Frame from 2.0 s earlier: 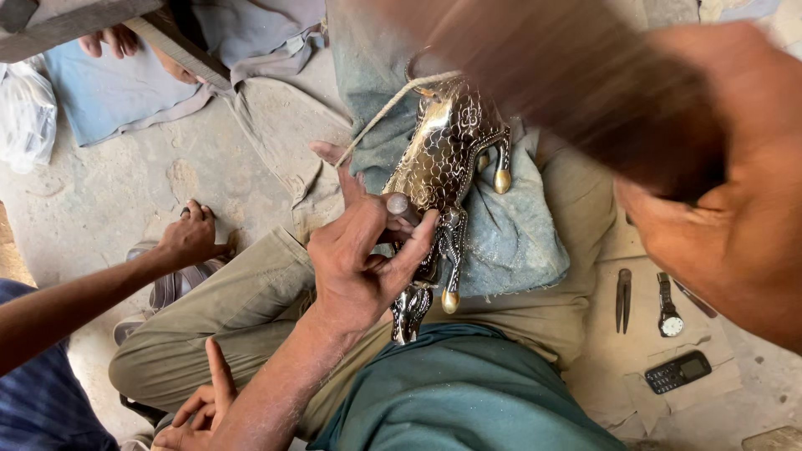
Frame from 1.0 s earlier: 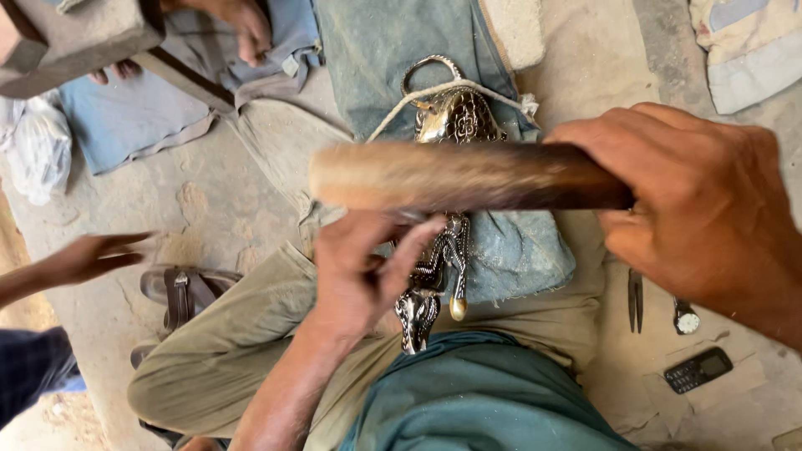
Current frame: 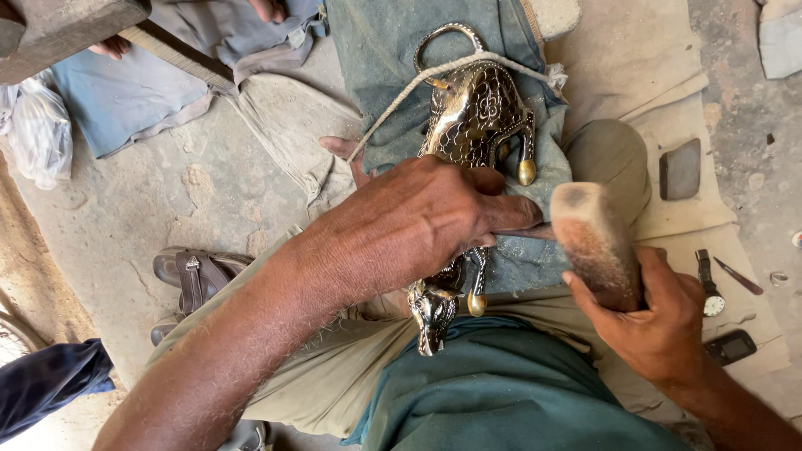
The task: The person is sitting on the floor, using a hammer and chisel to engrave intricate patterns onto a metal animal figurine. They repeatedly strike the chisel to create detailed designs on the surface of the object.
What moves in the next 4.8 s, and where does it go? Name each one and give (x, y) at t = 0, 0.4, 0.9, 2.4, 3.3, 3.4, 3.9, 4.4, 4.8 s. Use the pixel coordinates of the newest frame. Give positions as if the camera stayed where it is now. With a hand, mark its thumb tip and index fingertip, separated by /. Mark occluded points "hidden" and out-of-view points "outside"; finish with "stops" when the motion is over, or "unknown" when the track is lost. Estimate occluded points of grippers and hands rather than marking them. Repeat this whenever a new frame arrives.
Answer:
wooden mallet stick: (599, 248) (715, 231) (627, 100) (790, 153) (722, 225) (609, 231) (720, 245) (729, 241) (622, 183)
small metal chisel: (524, 232) (528, 202) (480, 183) (502, 197) (553, 230) (553, 234) (538, 234) (526, 208) (502, 202)
left hand: (489, 228)/(545, 217) (480, 211)/(518, 193) (474, 218)/(476, 170) (496, 230)/(496, 180) (518, 218)/(559, 215) (528, 221)/(558, 218) (503, 219)/(550, 216) (488, 220)/(515, 197) (493, 231)/(498, 179)
right hand: (580, 279)/(603, 298) (614, 233)/(636, 227) (644, 189)/(640, 114) (674, 202)/(698, 133) (598, 279)/(619, 270) (586, 287)/(606, 281) (607, 270)/(627, 257) (633, 245)/(655, 240) (664, 216)/(684, 166)

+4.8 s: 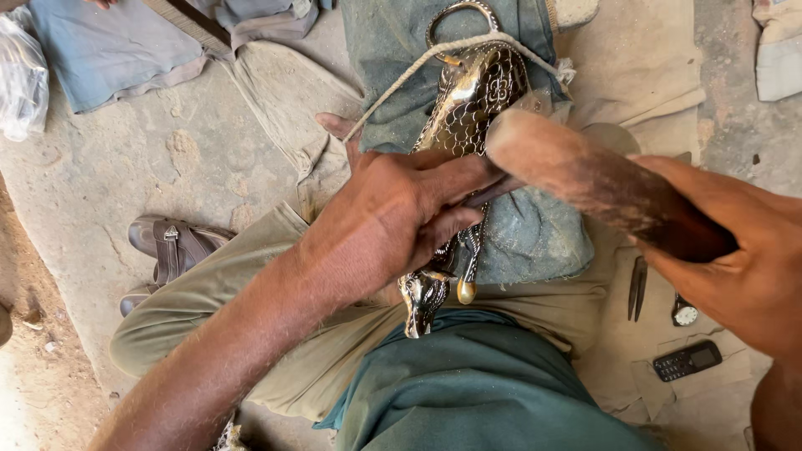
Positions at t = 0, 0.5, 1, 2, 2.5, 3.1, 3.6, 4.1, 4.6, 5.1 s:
wooden mallet stick: (608, 188) (559, 151) (480, 162) (698, 124) (626, 149) (729, 99) (641, 140) (711, 223) (706, 212) (620, 203)
small metal chisel: (491, 192) (430, 196) (398, 221) (494, 191) (485, 181) (452, 181) (502, 189) (520, 205) (488, 202) (337, 229)
left hand: (479, 220)/(490, 168) (447, 213)/(423, 193) (431, 218)/(407, 218) (481, 223)/(498, 168) (475, 216)/(490, 163) (464, 214)/(444, 182) (499, 221)/(509, 171) (501, 231)/(541, 184) (492, 242)/(504, 190) (368, 248)/(349, 229)
right hand: (645, 224)/(669, 177) (618, 157)/(579, 91) (649, 181)/(561, 79) (618, 216)/(635, 164) (648, 218)/(635, 158) (643, 174)/(657, 149) (646, 223)/(662, 187) (609, 270)/(636, 244) (634, 219)/(652, 211) (581, 200)/(594, 185)

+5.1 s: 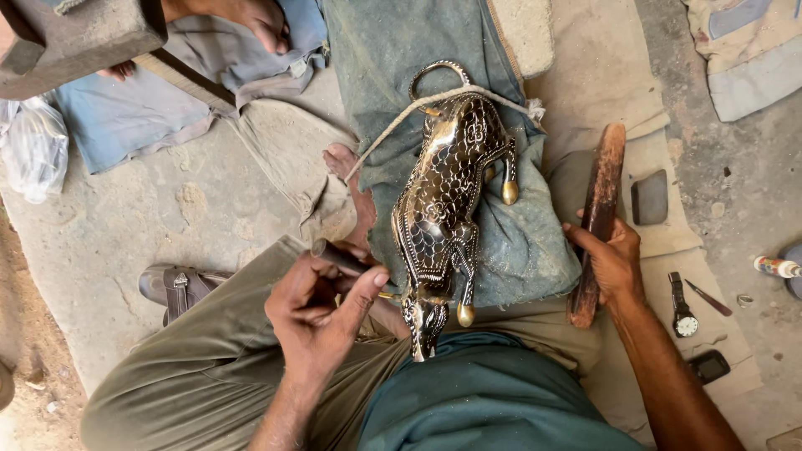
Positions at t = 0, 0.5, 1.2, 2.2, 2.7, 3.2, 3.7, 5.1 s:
wooden mallet stick: (599, 223) (604, 227) (602, 217) (649, 159) (654, 146) (687, 108) (628, 110) (736, 2)
small metal chisel: (348, 262) (338, 289) (497, 35) (556, 74) (558, 78) (552, 71) (549, 53) (523, 39)
left hand: (377, 277)/(359, 261) (366, 298)/(348, 292) (499, 66)/(496, 53) (526, 91)/(558, 64) (536, 76)/(547, 82) (527, 82)/(519, 86) (519, 80)/(557, 37) (517, 75)/(523, 25)
right hand: (564, 223)/(575, 209) (572, 226)/(585, 213) (568, 212)/(574, 197) (590, 215)/(613, 185) (600, 210)/(616, 171) (612, 187)/(628, 143) (636, 176)/(641, 136) (685, 102)/(691, 42)

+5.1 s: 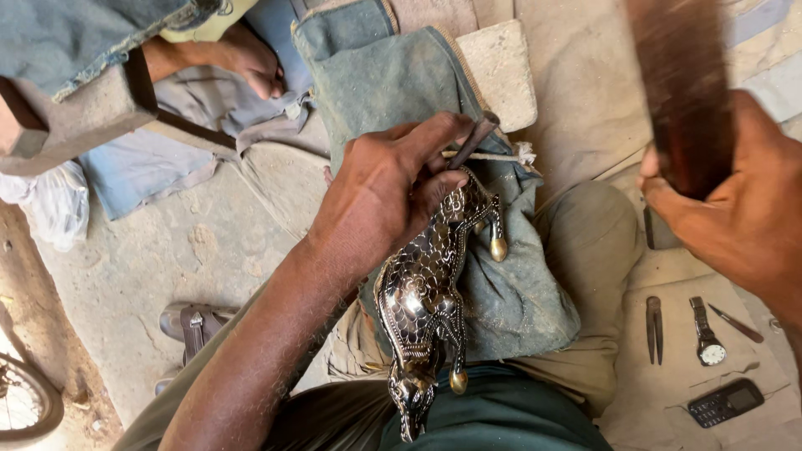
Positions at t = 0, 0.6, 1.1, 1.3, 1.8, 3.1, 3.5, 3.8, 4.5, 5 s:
wooden mallet stick: (687, 88) (601, 107) (656, 92) (582, 99) (642, 87) (572, 59) (701, 67) (781, 101) (741, 157) (618, 67)
small metal chisel: (469, 144) (460, 159) (443, 175) (437, 174) (416, 191) (357, 200) (438, 157) (431, 154) (469, 124) (466, 110)
left hand: (466, 177)/(467, 132) (457, 193)/(451, 143) (448, 203)/(434, 166) (445, 202)/(429, 166) (442, 208)/(420, 195) (407, 200)/(383, 185) (443, 198)/(432, 147) (446, 192)/(434, 142) (483, 163)/(461, 152) (482, 146)/(458, 138)
right hand: (646, 181)/(646, 124) (678, 175)/(667, 123) (663, 177)/(663, 104) (684, 171)/(659, 109) (661, 163)/(643, 90) (670, 144)/(643, 72) (655, 158)/(680, 144) (668, 154)/(698, 165) (695, 171)/(704, 95) (701, 146)/(694, 44)

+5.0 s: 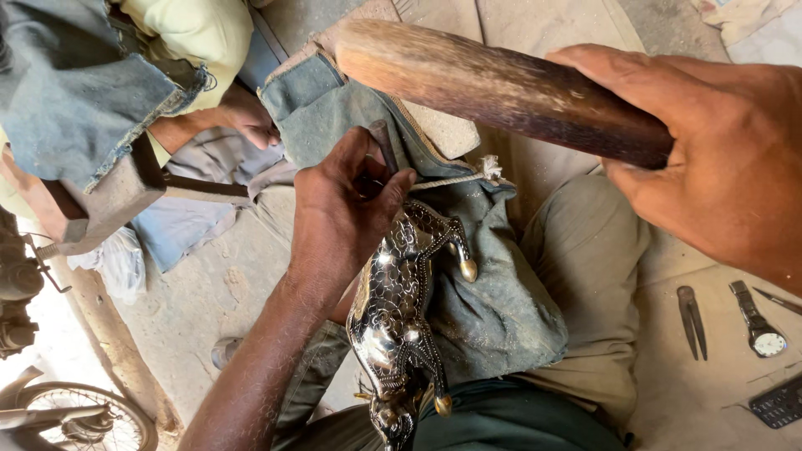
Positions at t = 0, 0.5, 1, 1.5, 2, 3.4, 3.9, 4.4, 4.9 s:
wooden mallet stick: (504, 91) (484, 52) (564, 50) (503, 100) (476, 115) (457, 130) (448, 105) (436, 90) (446, 72)
small metal chisel: (386, 149) (392, 150) (414, 150) (407, 154) (408, 165) (410, 181) (409, 173) (411, 174) (426, 189)
left hand: (410, 178)/(383, 177) (410, 179)/(386, 169) (423, 181)/(411, 155) (423, 188)/(398, 181) (421, 189)/(403, 184) (427, 196)/(401, 202) (429, 199)/(406, 198) (435, 199)/(409, 198) (446, 209)/(423, 205)
right hand: (609, 152)/(562, 60) (582, 129)/(521, 33) (562, 127)/(539, 68) (587, 140)/(557, 68) (573, 146)/(533, 93) (562, 149)/(504, 85) (571, 135)/(524, 80) (567, 126)/(526, 82) (517, 134)/(517, 88)

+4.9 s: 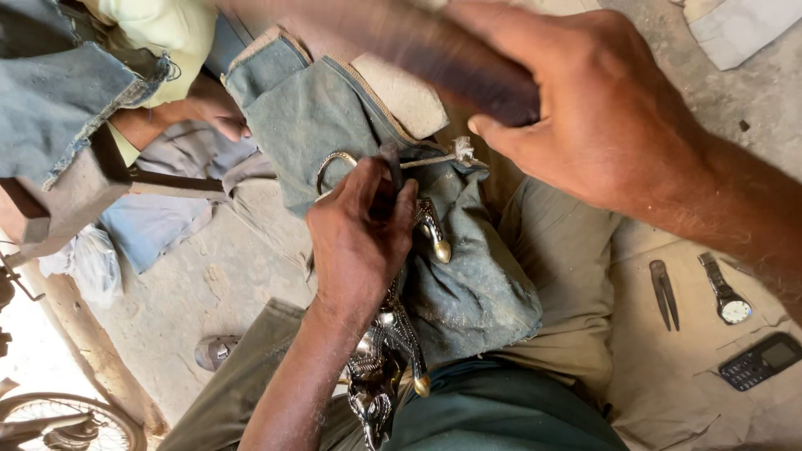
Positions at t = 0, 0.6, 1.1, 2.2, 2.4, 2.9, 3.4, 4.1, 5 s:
wooden mallet stick: (401, 44) (398, 69) (573, 72) (500, 57) (469, 127) (610, 103) (428, 137) (576, 126) (449, 71)
small metal chisel: (392, 167) (400, 174) (385, 172) (400, 168) (401, 172) (401, 177) (414, 183) (373, 155) (374, 142)
left hand: (412, 186)/(390, 182) (415, 190)/(395, 177) (413, 187)/(386, 192) (417, 194)/(396, 192) (419, 186)/(399, 184) (419, 201)/(394, 194) (423, 200)/(409, 179) (386, 185)/(369, 165) (390, 171)/(362, 165)
right hand: (475, 105)/(471, 58) (504, 135)/(474, 47) (526, 124)/(542, 56) (511, 108)/(512, 56) (574, 153)/(547, 108) (547, 137)/(561, 58) (541, 176)/(486, 89) (541, 165)/(550, 106) (568, 110)/(523, 41)

